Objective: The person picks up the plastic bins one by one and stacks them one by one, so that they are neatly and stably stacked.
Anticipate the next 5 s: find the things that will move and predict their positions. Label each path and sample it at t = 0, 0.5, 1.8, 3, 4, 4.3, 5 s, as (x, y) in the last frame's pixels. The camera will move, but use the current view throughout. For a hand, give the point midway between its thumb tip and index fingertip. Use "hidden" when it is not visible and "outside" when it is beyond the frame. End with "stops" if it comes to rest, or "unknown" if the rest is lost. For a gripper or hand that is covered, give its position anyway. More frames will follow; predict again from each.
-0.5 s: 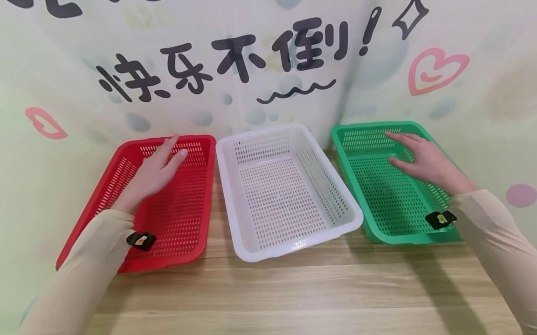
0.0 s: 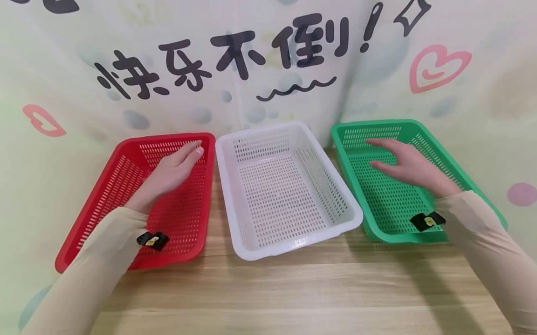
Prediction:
white plastic basket: (283, 191) (283, 191) (285, 190) (290, 193) (296, 189) (298, 187) (302, 183)
left hand: (200, 147) (221, 159) (225, 177) (227, 176) (229, 169) (230, 167) (234, 162)
right hand: (367, 153) (353, 158) (331, 160) (336, 165) (347, 163) (351, 160) (360, 156)

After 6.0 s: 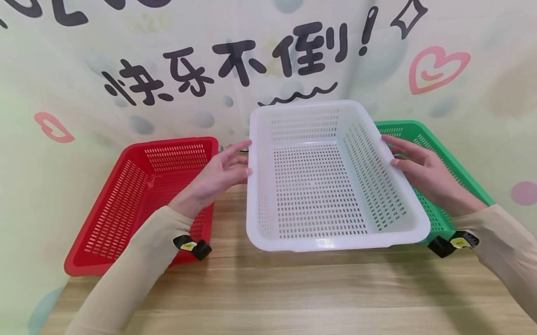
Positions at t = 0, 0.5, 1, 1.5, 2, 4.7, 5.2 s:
white plastic basket: (325, 178) (336, 173) (351, 165) (369, 165) (385, 163) (403, 175) (402, 178)
left hand: (251, 155) (258, 149) (273, 142) (291, 143) (306, 143) (345, 164) (345, 168)
right hand: (383, 149) (396, 143) (415, 139) (434, 140) (452, 139) unknown

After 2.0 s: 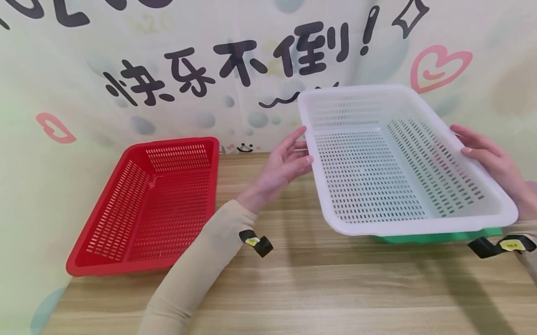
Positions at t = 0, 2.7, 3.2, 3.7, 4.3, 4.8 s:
white plastic basket: (387, 163) (405, 175) (404, 178) (400, 183) stops
left hand: (307, 143) (347, 164) (346, 168) (338, 177) (320, 182) (310, 189)

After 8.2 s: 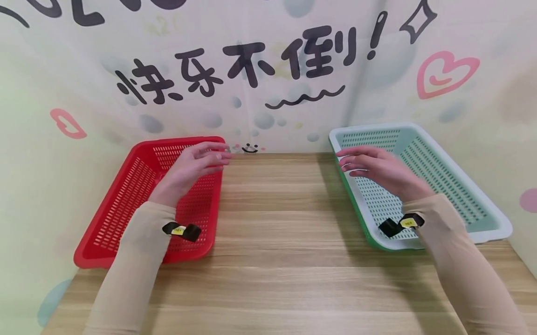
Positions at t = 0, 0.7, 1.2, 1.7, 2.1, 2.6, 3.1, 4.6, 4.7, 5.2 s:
left hand: (225, 151) (198, 155) (180, 161) (164, 161) (145, 158) (133, 164) (122, 176) (111, 194) stops
right hand: (342, 157) (313, 170) (291, 180) (268, 190) (245, 197) (216, 198) (213, 189) (215, 187) (215, 187) (219, 188)

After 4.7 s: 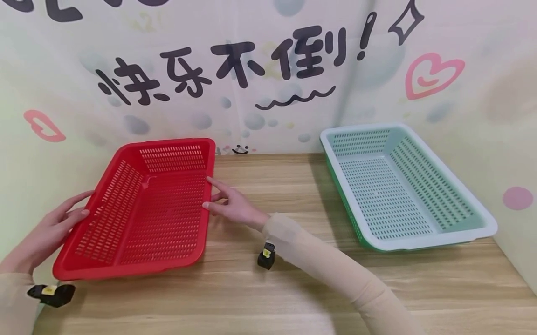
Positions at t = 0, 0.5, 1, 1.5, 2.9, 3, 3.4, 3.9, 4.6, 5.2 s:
red plastic basket: (150, 207) (155, 208) (165, 208) (179, 208) (222, 201) (225, 201) (235, 198) (250, 196) (273, 194) (288, 191)
left hand: (92, 200) (96, 199) (107, 204) (116, 202) (159, 191) (161, 190) (172, 186) (184, 182) (205, 177) (218, 171)
right hand: (204, 190) (209, 191) (220, 187) (234, 182) (276, 175) (278, 175) (290, 171) (307, 170) (333, 167) (346, 167)

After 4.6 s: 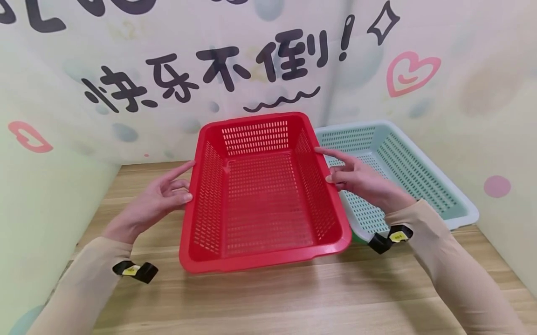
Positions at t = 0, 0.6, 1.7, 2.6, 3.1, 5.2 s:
red plastic basket: (262, 193) (276, 189) (307, 170) (342, 162) (364, 157) (383, 180)
left hand: (194, 179) (207, 174) (235, 148) (271, 142) (292, 139) (308, 174)
right hand: (320, 165) (333, 164) (368, 143) (400, 136) (423, 129) unknown

